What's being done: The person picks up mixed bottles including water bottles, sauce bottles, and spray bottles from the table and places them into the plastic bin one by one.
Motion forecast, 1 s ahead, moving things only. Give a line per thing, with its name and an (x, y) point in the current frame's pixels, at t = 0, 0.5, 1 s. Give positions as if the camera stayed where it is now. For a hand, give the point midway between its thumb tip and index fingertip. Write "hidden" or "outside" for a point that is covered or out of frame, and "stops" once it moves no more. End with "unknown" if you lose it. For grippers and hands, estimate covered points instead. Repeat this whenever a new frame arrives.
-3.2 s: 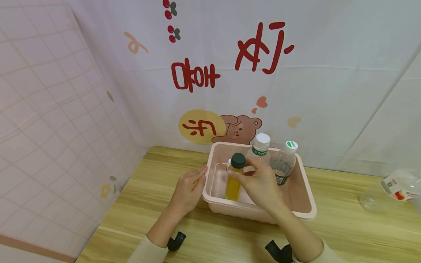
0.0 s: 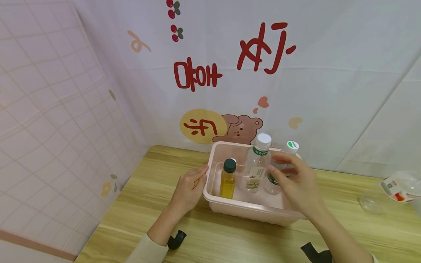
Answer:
right hand: (272, 164) (300, 173) (340, 167)

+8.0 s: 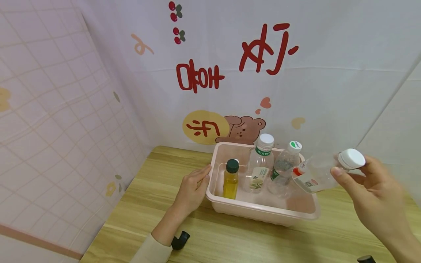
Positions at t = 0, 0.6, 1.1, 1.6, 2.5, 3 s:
clear bottle with red and white label: (316, 174) (297, 180) (289, 184) (283, 188) (283, 188) (282, 191)
right hand: (339, 166) (312, 173) (299, 175) (292, 178) stops

